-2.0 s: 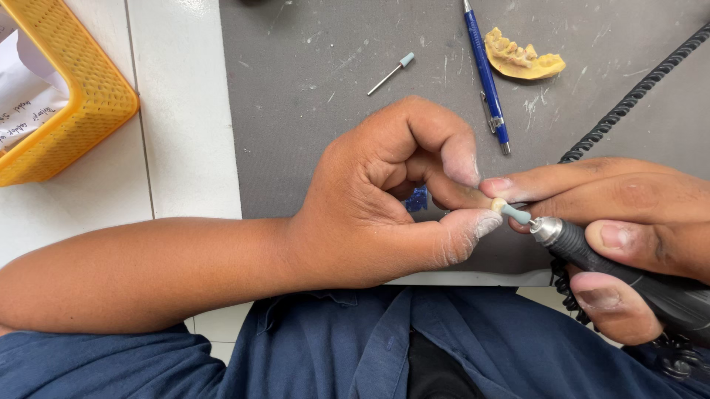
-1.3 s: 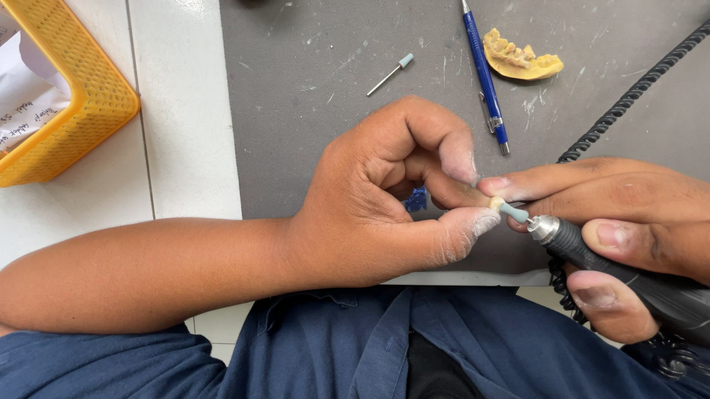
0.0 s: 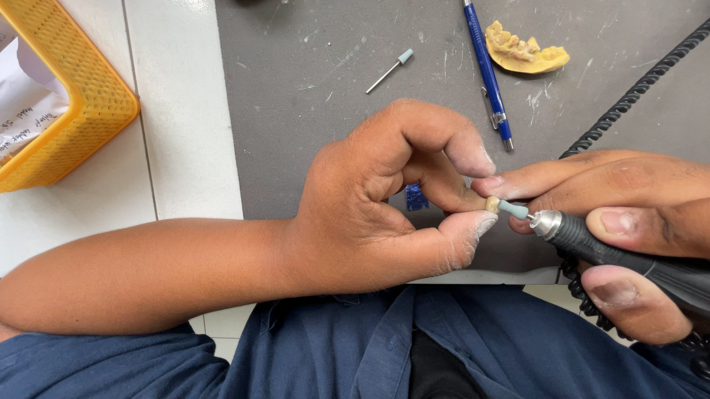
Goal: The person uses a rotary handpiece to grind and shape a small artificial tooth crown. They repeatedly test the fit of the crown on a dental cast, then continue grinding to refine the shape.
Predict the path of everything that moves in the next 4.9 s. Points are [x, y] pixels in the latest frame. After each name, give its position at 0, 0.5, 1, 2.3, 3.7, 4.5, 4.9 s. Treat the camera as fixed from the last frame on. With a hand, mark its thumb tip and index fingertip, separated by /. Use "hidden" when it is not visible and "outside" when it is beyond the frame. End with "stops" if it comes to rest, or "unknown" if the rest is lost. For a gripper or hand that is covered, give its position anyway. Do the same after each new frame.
small ivory tooth crown: [491, 205] [491, 208] [496, 219] [499, 192] [483, 182] [484, 184] [484, 175]
black rotary handpiece with coiled cord: [635, 266] [628, 269] [653, 279] [666, 276] [643, 201] [625, 253] [637, 254]
left hand: [479, 228]/[466, 165] [482, 229]/[475, 159] [457, 224]/[486, 121] [487, 205]/[499, 150] [484, 192]/[480, 171] [485, 192]/[477, 175] [473, 190]/[487, 159]
right hand: [581, 251]/[575, 206] [576, 260]/[580, 209] [602, 288]/[608, 231] [601, 285]/[614, 222] [603, 218]/[587, 162] [578, 242]/[557, 189] [613, 217]/[547, 213]

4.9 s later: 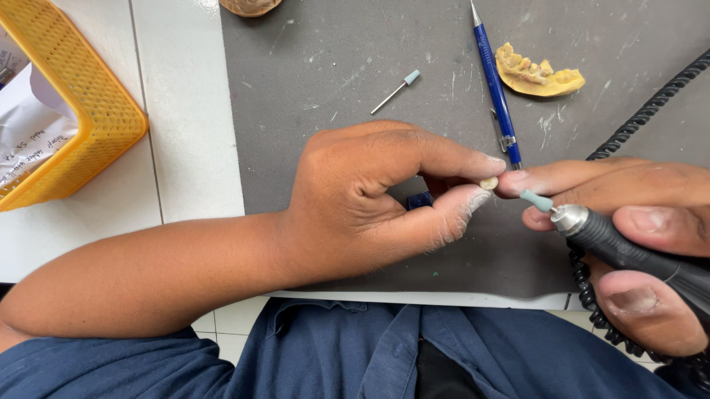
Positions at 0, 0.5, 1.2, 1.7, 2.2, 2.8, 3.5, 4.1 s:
small ivory tooth crown: [488, 183] [496, 184] [490, 188] [490, 193] [487, 183] [488, 201] stops
black rotary handpiece with coiled cord: [649, 264] [655, 268] [640, 287] [639, 287] [639, 277] [627, 277] [621, 288] [620, 291]
left hand: [477, 198]/[491, 167] [481, 199]/[501, 168] [473, 197]/[491, 169] [476, 208]/[484, 179] [477, 202]/[483, 172] [477, 224]/[468, 201] [476, 232]/[470, 217] [473, 227]/[470, 217]
right hand: [624, 225]/[556, 220] [598, 228]/[533, 218] [568, 293]/[565, 226] [576, 304]/[566, 231] [571, 279]/[582, 214] [565, 259]/[584, 214] [546, 270]/[576, 223] [540, 271]/[554, 222]

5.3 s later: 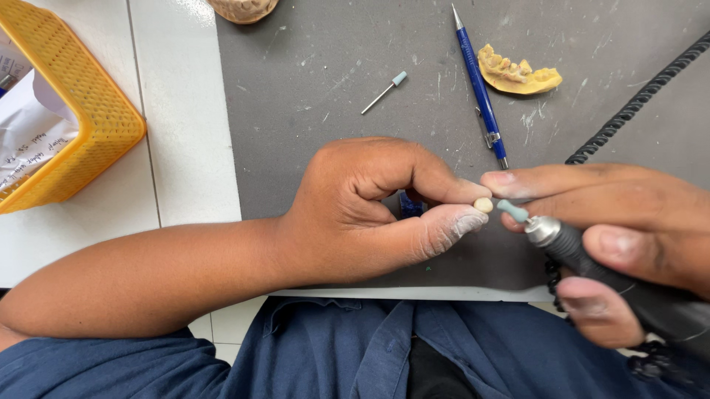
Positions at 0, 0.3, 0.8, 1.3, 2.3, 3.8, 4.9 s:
small ivory tooth crown: [483, 205] [484, 209] [480, 204] [474, 209] [479, 184] [472, 187] [477, 191]
black rotary handpiece with coiled cord: [623, 286] [626, 282] [625, 281] [623, 280] [628, 291] [558, 302] [575, 304]
left hand: [460, 224]/[462, 210] [466, 228]/[465, 210] [467, 225]/[456, 206] [468, 233]/[443, 212] [460, 199]/[471, 173] [463, 193]/[472, 188] [464, 199]/[469, 195]
right hand: [545, 271]/[556, 217] [549, 267]/[562, 220] [581, 285]/[572, 228] [569, 279]/[569, 229] [559, 276]/[575, 219] [487, 273]/[523, 229] [501, 279]/[544, 237]

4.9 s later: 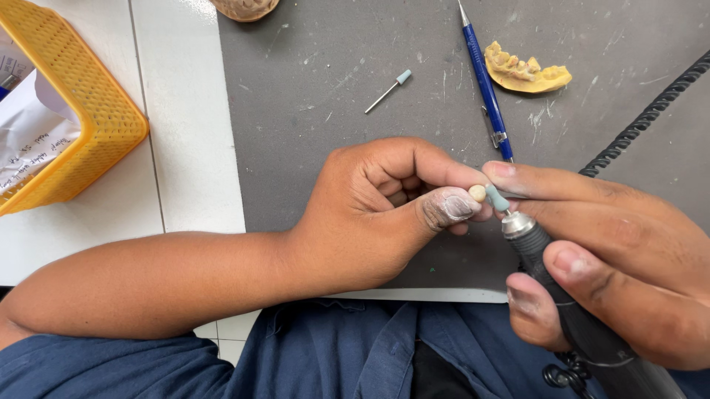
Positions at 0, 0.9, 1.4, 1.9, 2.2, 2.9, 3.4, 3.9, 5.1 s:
black rotary handpiece with coiled cord: [575, 307] [564, 307] [564, 306] [575, 308] [567, 309] [559, 310] [561, 308] [572, 312] [636, 251]
right hand: [502, 281]/[543, 239] [495, 281]/[539, 243] [497, 285]/[534, 246] [505, 284]/[542, 246] [501, 291]/[537, 248] [491, 283]/[536, 248] [494, 282]/[538, 246] [505, 295]/[537, 252] [601, 192]/[548, 187]

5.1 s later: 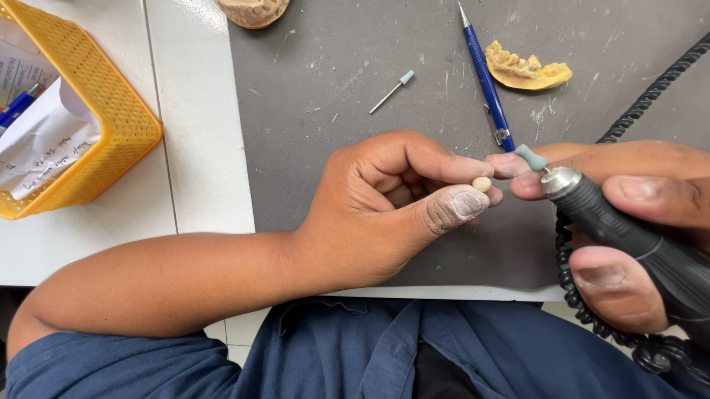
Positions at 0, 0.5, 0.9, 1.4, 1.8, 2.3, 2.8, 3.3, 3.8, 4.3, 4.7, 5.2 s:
small ivory tooth crown: [481, 184] [483, 180] [483, 184] [482, 191] [482, 192] [485, 211] [489, 212] [456, 165] [446, 153] [483, 181] [487, 197] [492, 216]
black rotary handpiece with coiled cord: [641, 246] [648, 261] [637, 265] [625, 273] [625, 276] [632, 218] [628, 290] [595, 215] [625, 165] [661, 107] stops
left hand: [465, 198]/[467, 190] [473, 203]/[465, 188] [473, 209]/[460, 193] [474, 216]/[461, 190] [473, 215]/[461, 189] [477, 230]/[466, 203] [464, 222]/[467, 212] [439, 167]/[451, 160] [434, 159]/[445, 147] [461, 191]/[472, 191] [468, 225]/[469, 218] [472, 238]/[473, 229]
right hand: [604, 188]/[552, 184] [602, 247]/[563, 200] [611, 254]/[565, 208] [604, 219]/[535, 215] [600, 213]/[524, 214] [558, 162]/[557, 134] [500, 233]/[572, 247] [583, 166]/[582, 167] unknown

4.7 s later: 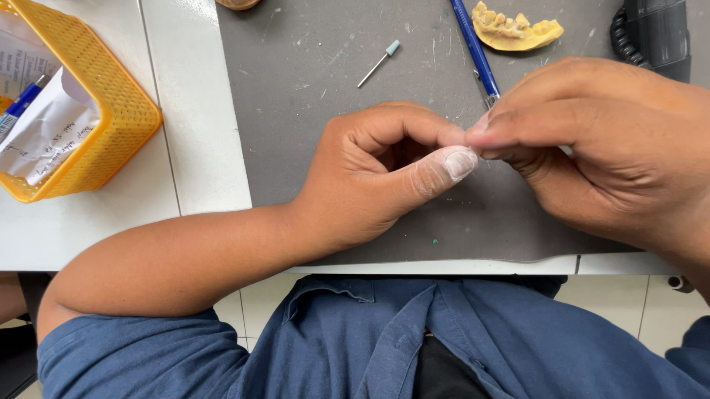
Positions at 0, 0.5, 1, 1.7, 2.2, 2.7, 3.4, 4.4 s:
small ivory tooth crown: [472, 134] [478, 153] [479, 158] [478, 170] stops
left hand: [456, 164]/[459, 161] [459, 174]/[463, 169] [460, 180]/[461, 171] [459, 187]/[458, 180] [458, 188]/[459, 179] [457, 185]/[459, 180] [458, 188]/[457, 185] [457, 185]/[464, 176]
right hand: [484, 141]/[483, 124] [486, 162]/[489, 130] [485, 169]/[490, 140] [486, 181]/[490, 149] [486, 187]/[496, 152] [484, 190]/[500, 158] [483, 187]/[495, 154] [485, 190]/[498, 160]

